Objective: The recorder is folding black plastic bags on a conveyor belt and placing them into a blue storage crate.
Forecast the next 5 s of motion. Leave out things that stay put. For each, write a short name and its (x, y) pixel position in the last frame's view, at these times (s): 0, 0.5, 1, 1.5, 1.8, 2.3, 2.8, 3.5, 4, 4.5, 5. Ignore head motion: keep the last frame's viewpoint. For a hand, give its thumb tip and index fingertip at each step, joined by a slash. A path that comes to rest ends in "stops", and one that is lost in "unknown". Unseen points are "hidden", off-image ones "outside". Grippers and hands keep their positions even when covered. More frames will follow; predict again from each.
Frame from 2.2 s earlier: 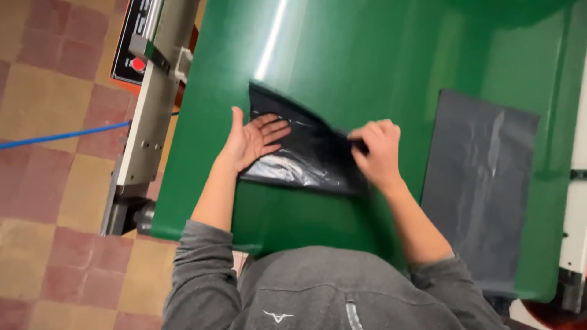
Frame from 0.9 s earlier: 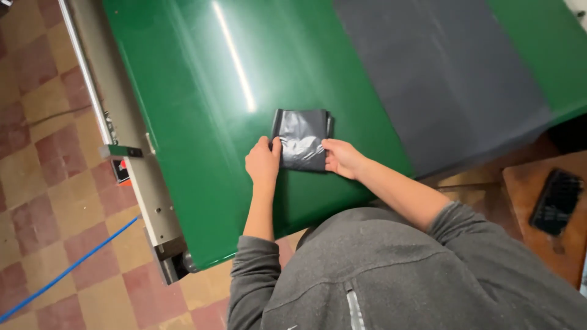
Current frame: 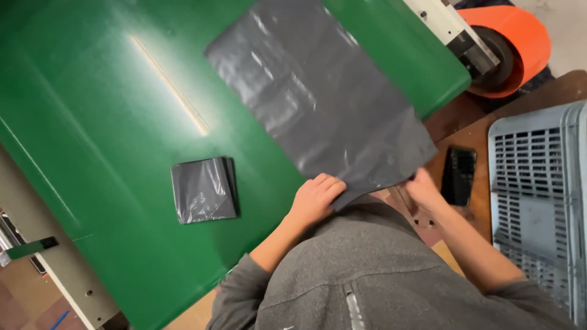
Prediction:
glossy black plastic bag: (204, 190) (204, 190) (204, 190) (204, 190) (204, 190) (204, 190) (204, 190) (167, 206) (186, 185) (217, 196) (457, 250)
dark gray-black plastic bag: (319, 101) (312, 99) (313, 98) (324, 111) (324, 107) (339, 109) (348, 114) (240, 146) (214, 168) (218, 195) (443, 245)
left hand: (336, 197)/(344, 187) (251, 98)/(253, 101) (250, 86)/(230, 79) (244, 124)/(275, 103) (282, 127)/(261, 122) (328, 161)/(323, 162) (323, 106)/(320, 112) (187, 180)/(179, 175) (173, 172)/(157, 174) (213, 200)/(208, 190) (422, 275)/(437, 265)
right hand: (399, 180)/(394, 167) (352, 43)/(350, 23) (318, 34)/(313, 16) (374, 78)/(371, 74) (384, 101)/(378, 99) (353, 156)/(339, 143) (372, 124)/(365, 120) (241, 167)/(239, 147) (206, 180)/(203, 160) (219, 204)/(218, 164) (495, 257)/(498, 249)

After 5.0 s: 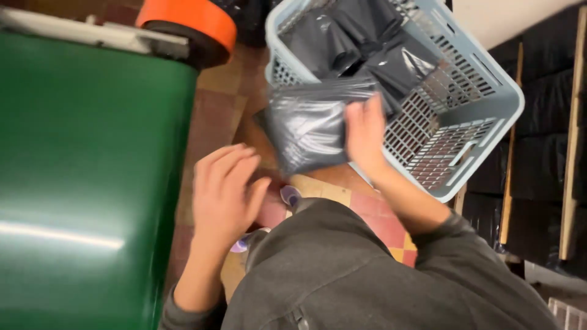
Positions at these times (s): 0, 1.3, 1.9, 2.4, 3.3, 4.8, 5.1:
glossy black plastic bag: (319, 124) (338, 153) hidden hidden hidden hidden hidden
dark gray-black plastic bag: (321, 128) (344, 158) hidden hidden hidden hidden hidden
left hand: (262, 174)/(248, 155) (338, 164)/(354, 140) (223, 259)/(192, 251) outside outside outside outside
right hand: (352, 105)/(354, 97) (359, 163)/(373, 165) (224, 241)/(218, 233) (142, 307)/(89, 306) (139, 293)/(100, 308) outside outside

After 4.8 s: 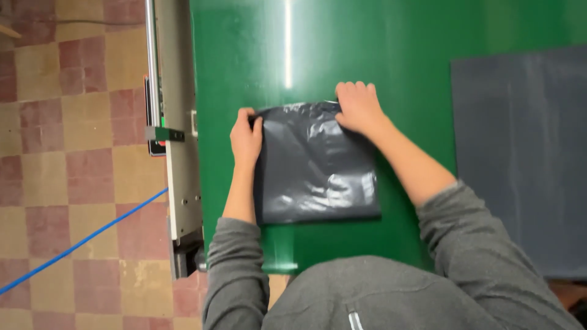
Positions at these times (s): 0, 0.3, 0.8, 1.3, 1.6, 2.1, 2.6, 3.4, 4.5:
glossy black plastic bag: (316, 163) (316, 157) (325, 176) (341, 184) (341, 169) (344, 174) (332, 185) stops
dark gray-black plastic bag: (525, 160) (525, 160) (525, 160) (525, 160) (525, 160) (525, 160) (543, 137) (559, 151) (529, 124)
left hand: (259, 117)/(252, 113) (292, 139)/(298, 137) (262, 180)/(253, 163) (323, 229)/(318, 220) (313, 151)/(317, 161) (330, 163)/(306, 158) (509, 252)/(539, 245) (504, 183)/(491, 187) (451, 41)/(445, 33)
right hand: (339, 113)/(340, 94) (336, 112)/(332, 103) (368, 191)/(366, 188) (327, 233)/(315, 221) (357, 185)/(348, 178) (389, 219)/(374, 220) (523, 253)/(525, 236) outside outside

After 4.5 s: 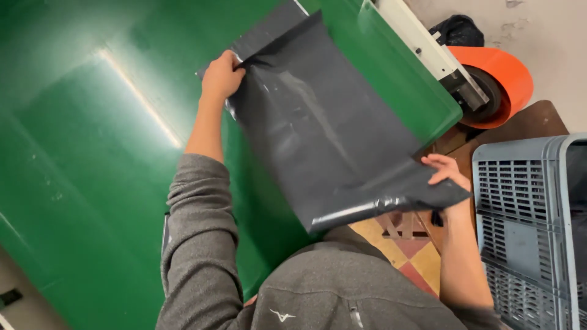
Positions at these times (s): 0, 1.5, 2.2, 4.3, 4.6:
glossy black plastic bag: (166, 231) (166, 231) (166, 231) (234, 221) (239, 221)
dark gray-black plastic bag: (326, 128) (318, 141) (309, 148) hidden hidden
left hand: (244, 73)/(236, 67) (294, 128)/(278, 104) (346, 247)/(344, 238) (207, 243)/(191, 230) (211, 243)/(199, 229)
right hand: (432, 180)/(431, 186) (412, 171)/(424, 158) (403, 177)/(389, 168) unknown

